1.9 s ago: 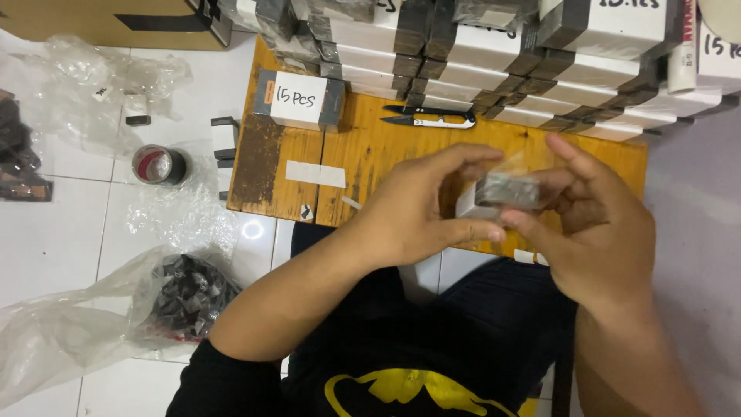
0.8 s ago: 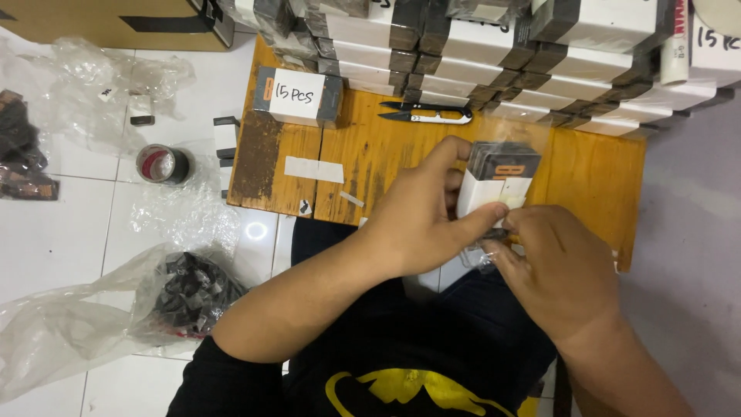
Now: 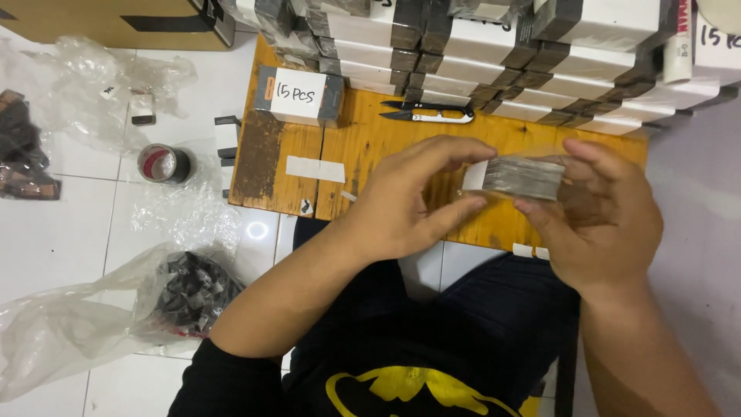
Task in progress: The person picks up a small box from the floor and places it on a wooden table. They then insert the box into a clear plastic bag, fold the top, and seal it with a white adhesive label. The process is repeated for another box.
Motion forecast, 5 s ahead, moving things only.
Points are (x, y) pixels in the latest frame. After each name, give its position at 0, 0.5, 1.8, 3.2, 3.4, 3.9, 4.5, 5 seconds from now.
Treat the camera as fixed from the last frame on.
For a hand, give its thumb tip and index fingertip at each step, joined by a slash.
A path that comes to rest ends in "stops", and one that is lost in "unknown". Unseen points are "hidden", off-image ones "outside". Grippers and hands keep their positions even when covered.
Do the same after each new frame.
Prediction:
small grey and white box in clear plastic wrap: (513, 178) (512, 194) (523, 191) (494, 182) (494, 177) (497, 184) (491, 188) (498, 191)
left hand: (484, 206)/(490, 150) (464, 185)/(474, 169) (486, 210)/(488, 166) (482, 204)/(475, 164) (481, 199)/(481, 169) (477, 210)/(485, 184) (488, 214)/(495, 192) (490, 213)/(498, 197)
right hand: (517, 198)/(575, 151) (509, 209)/(543, 178) (523, 205)/(561, 174) (499, 203)/(522, 163) (495, 198)/(539, 157) (494, 210)/(511, 192) (497, 238)/(512, 191) (513, 210)/(509, 194)

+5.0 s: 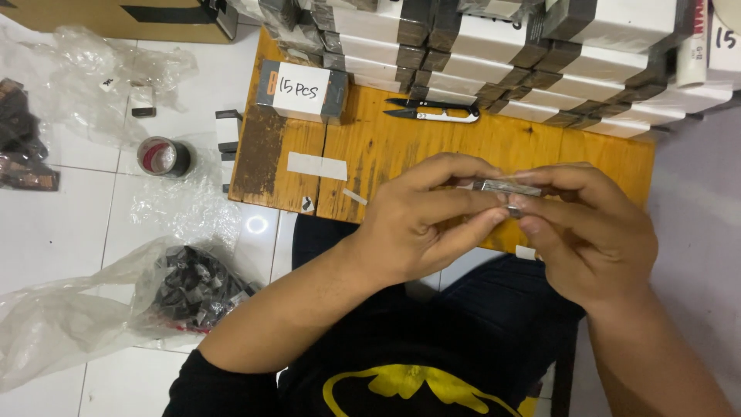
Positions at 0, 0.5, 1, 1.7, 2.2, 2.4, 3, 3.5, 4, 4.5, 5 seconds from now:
left hand: (499, 217)/(507, 201) (500, 203)/(503, 186) (503, 203)/(493, 161) (508, 177)/(513, 168) (499, 179)/(487, 149) (497, 183)/(492, 166) (503, 185)/(504, 157) (504, 183)/(507, 171) (507, 190)/(509, 172) (501, 189)/(505, 180) (503, 189)/(510, 185)
right hand: (521, 214)/(517, 198) (533, 204)/(527, 181) (522, 208)/(558, 160) (524, 188)/(530, 172) (529, 180)/(532, 170) (537, 171)/(532, 167) (541, 148)/(541, 145) (512, 191)/(526, 173) (519, 177)/(532, 175) (519, 194)/(531, 174) (528, 182)/(537, 180)

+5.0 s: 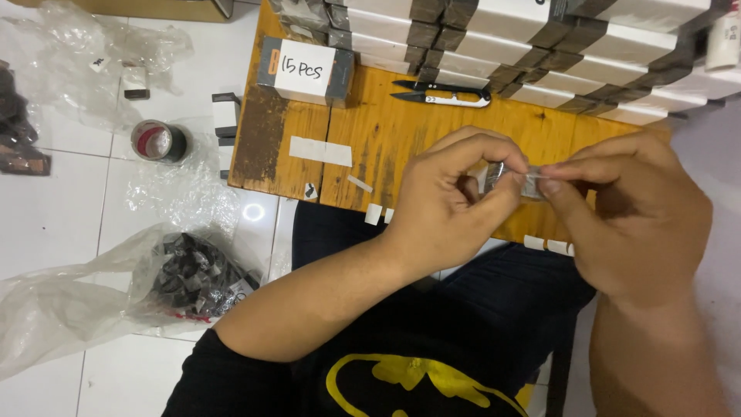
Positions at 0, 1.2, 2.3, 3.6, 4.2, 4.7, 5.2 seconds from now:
small grey and white box in clear plastic wrap: (514, 182) (515, 180) (529, 175) (529, 175) (518, 172) (531, 173) (524, 177)
small white adhesive label: (534, 242) (534, 242) (534, 242) (532, 247) (567, 206) (555, 181) (543, 184)
left hand: (520, 178)/(528, 173) (525, 186)/(533, 179) (517, 187)/(528, 183) (522, 198)/(532, 186) (531, 178)/(542, 184) (532, 191)/(540, 194) (529, 189)/(531, 197)
right hand: (543, 170)/(553, 168) (525, 191)/(539, 185) (535, 189)/(553, 188) (536, 246)/(545, 250) (567, 208)/(581, 205) (560, 182)/(606, 184) (544, 180)/(579, 185)

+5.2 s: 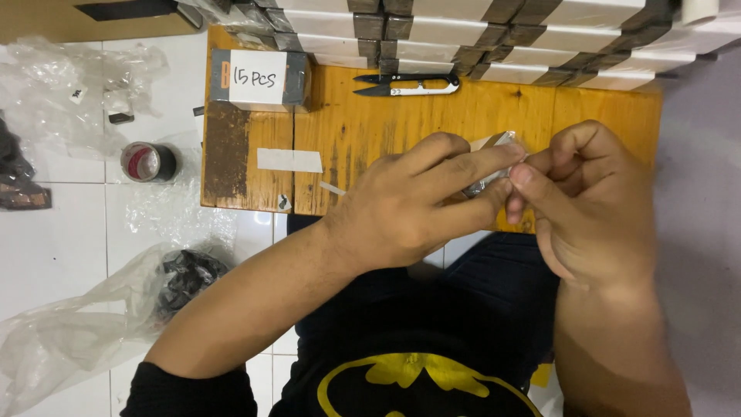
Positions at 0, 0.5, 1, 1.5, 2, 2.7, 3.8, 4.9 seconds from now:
small grey and white box in clear plastic wrap: (491, 169) (494, 172) (492, 173) (497, 175) (502, 175) (497, 150) (481, 182) (480, 196)
small white adhesive label: (513, 174) (514, 180) (513, 182) (511, 184) (527, 183) hidden hidden hidden
left hand: (494, 184)/(496, 192) (500, 199)/(512, 148) (491, 185)/(501, 189) (492, 189)/(506, 192) (512, 207)/(520, 193) (503, 178)/(490, 153) (461, 210)/(460, 170) (473, 227)/(462, 188)
right hand: (516, 168)/(554, 171) (519, 178)/(523, 182) (505, 176)/(502, 175) (509, 192)/(523, 156) (513, 177)/(519, 171) (512, 210)/(572, 88) (475, 201)/(511, 148) (516, 186)/(528, 167)

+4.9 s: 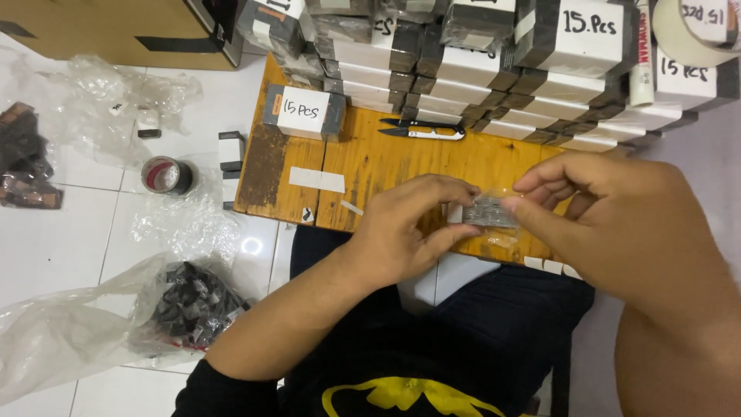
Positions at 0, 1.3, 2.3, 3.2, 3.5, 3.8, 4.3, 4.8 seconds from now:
small grey and white box in clear plastic wrap: (484, 213) (496, 197) (500, 205) (498, 195) (499, 197) (496, 200) (482, 200) (482, 213)
left hand: (479, 236)/(471, 204) (478, 217)/(476, 182) (479, 228)/(490, 212) (490, 199)/(496, 204) (493, 202)/(500, 208) (484, 211)/(490, 201) (483, 236)/(467, 172) (472, 232)/(462, 185)
right hand: (513, 208)/(522, 195) (497, 224)/(521, 212) (497, 224)/(505, 211) (508, 194)/(513, 191) (497, 197)/(506, 200) (500, 231)/(539, 196) (554, 221)/(554, 178) (513, 201)/(509, 196)

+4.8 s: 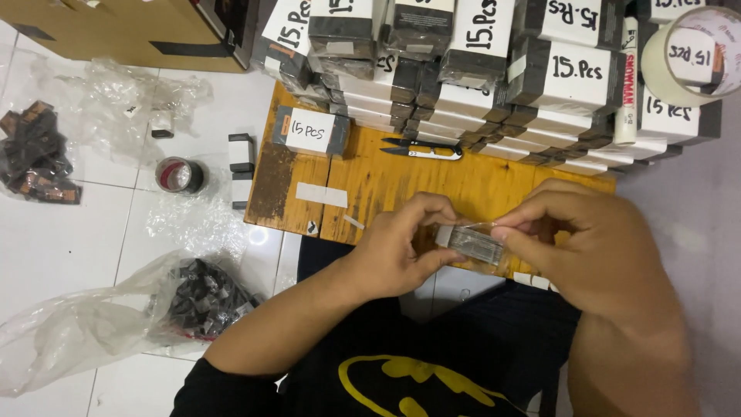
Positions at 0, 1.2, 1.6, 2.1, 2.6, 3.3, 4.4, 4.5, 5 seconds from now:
small grey and white box in clear plastic wrap: (470, 243) (479, 265) (461, 269) (470, 226) (472, 230) (464, 237) (461, 235) (461, 234) (466, 239)
left hand: (461, 260)/(452, 217) (471, 282)/(468, 219) (474, 290)/(453, 243) (460, 243)/(444, 223) (458, 247)/(458, 229) (462, 249)/(462, 245) (450, 242)/(455, 238) (450, 244)/(455, 239) (454, 246)/(448, 235)
right hand: (498, 234)/(495, 229) (509, 237)/(503, 245) (466, 262)/(487, 258) (511, 260)/(545, 201) (480, 245)/(501, 229) (480, 255)/(500, 246) (468, 255)/(471, 238) (465, 254)/(469, 237) (472, 250)/(487, 235)

